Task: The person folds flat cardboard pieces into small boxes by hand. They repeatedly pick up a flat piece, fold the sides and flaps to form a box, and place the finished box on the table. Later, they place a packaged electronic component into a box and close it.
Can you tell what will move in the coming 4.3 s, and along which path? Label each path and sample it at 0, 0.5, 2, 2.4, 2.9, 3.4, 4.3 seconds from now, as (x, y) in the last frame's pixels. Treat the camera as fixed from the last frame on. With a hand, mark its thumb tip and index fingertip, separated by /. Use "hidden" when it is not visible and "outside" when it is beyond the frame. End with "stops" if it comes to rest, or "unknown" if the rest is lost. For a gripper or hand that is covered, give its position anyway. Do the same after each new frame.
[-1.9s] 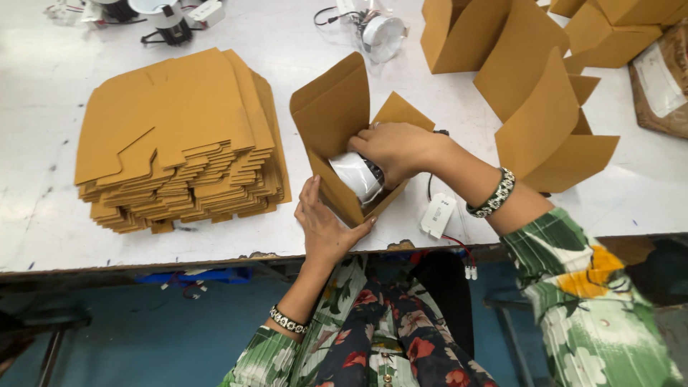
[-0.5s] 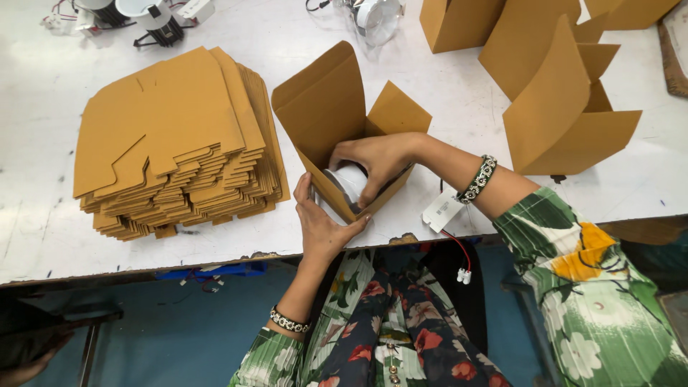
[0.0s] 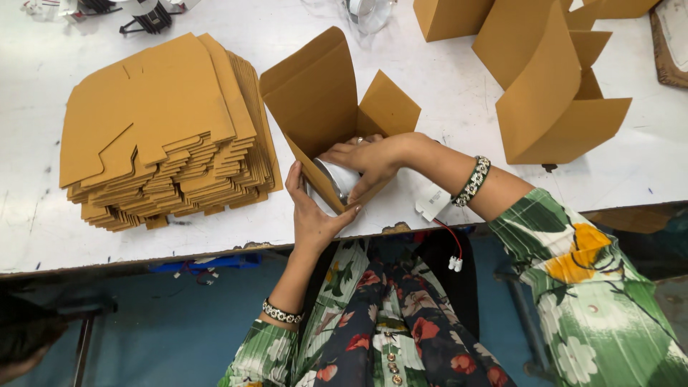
white LED driver with wires: (433, 202) (433, 202) (430, 210) (336, 123) (337, 143) (341, 152) (338, 143)
right hand: (356, 205)/(322, 155) (336, 193)/(321, 156) (446, 217)/(422, 193) (365, 129)/(343, 101) (363, 156)/(341, 130) (368, 146)/(345, 140) (409, 147)/(414, 133)

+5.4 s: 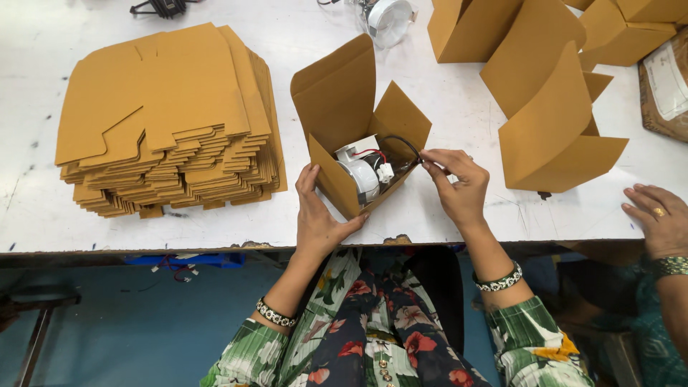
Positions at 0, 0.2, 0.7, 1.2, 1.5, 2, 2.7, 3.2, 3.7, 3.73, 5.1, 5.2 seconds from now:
brown cardboard box: (356, 153) (356, 152) (357, 148) (359, 150) (358, 151) (356, 150) (356, 151) (356, 143) (362, 142) (363, 143) (365, 170) (366, 173)
left hand: (365, 216)/(315, 166) (366, 216)/(315, 166) (368, 215)/(317, 165) (369, 216)/(319, 165) (370, 216)/(318, 166) (368, 216)/(319, 167) (368, 218)/(319, 169) (362, 206)/(324, 159) (382, 190)/(367, 144) (382, 190)/(367, 145) (345, 164)/(330, 130) (350, 170)/(343, 140)
right hand: (425, 162)/(424, 149) (425, 160)/(425, 147) (413, 155)/(432, 158) (403, 152)/(409, 148) (400, 165)/(405, 148) (363, 168)/(377, 158) (388, 143)/(380, 132) (399, 152)/(388, 142) (410, 160)/(389, 138) (413, 155)/(395, 136) (379, 162)/(389, 124) (379, 164)/(388, 126)

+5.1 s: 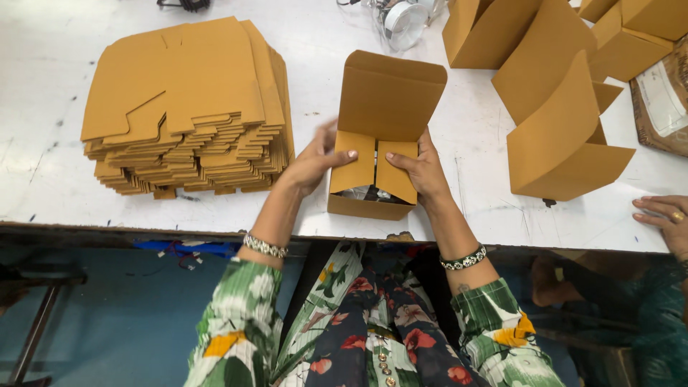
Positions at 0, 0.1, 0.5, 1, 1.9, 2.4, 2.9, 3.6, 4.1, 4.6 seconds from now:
brown cardboard box: (376, 161) (377, 164) (380, 170) (381, 179) (383, 174) (387, 170) (390, 171) (387, 173) (385, 165) (383, 175)
left hand: (356, 154)/(342, 121) (361, 160)/(355, 132) (366, 171)/(350, 130) (341, 189)/(358, 165) (364, 209)/(359, 173) (365, 198)/(372, 179) (367, 218)/(375, 186) (363, 218)/(376, 197) (380, 211)/(372, 186) (318, 201)/(298, 178)
right hand: (389, 155)/(401, 118) (390, 156)/(400, 120) (391, 162)/(404, 122) (418, 172)/(405, 165) (388, 211)/(391, 175) (397, 197)/(401, 177) (402, 206)/(406, 185) (394, 215)/(406, 195) (406, 303)/(416, 297) (481, 303)/(466, 299)

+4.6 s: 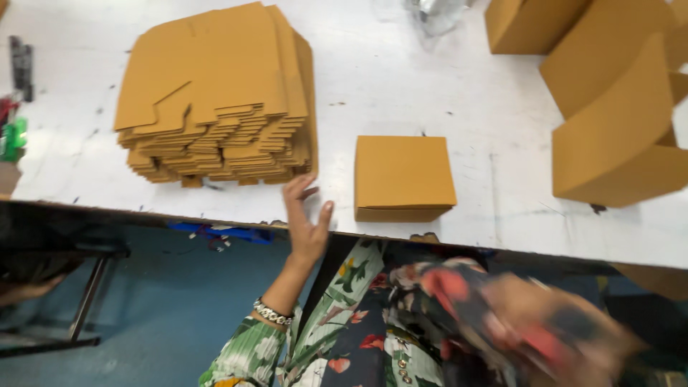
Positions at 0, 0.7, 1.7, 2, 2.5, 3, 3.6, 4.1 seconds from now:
brown cardboard box: (403, 176) (403, 176) (403, 176) (403, 176) (381, 169) (386, 170) (545, 227) outside
left hand: (330, 199)/(311, 174) (345, 196)/(327, 174) (340, 197)/(329, 181) (336, 194)/(329, 179) (332, 191)/(326, 179) (338, 195)/(333, 185) stops
right hand: (497, 323)/(480, 316) (396, 376)/(386, 358) (434, 350)/(417, 315) (429, 292)/(420, 235) (336, 189)/(343, 127) (350, 215)/(347, 138) (537, 275)/(569, 202) (680, 194)/outside

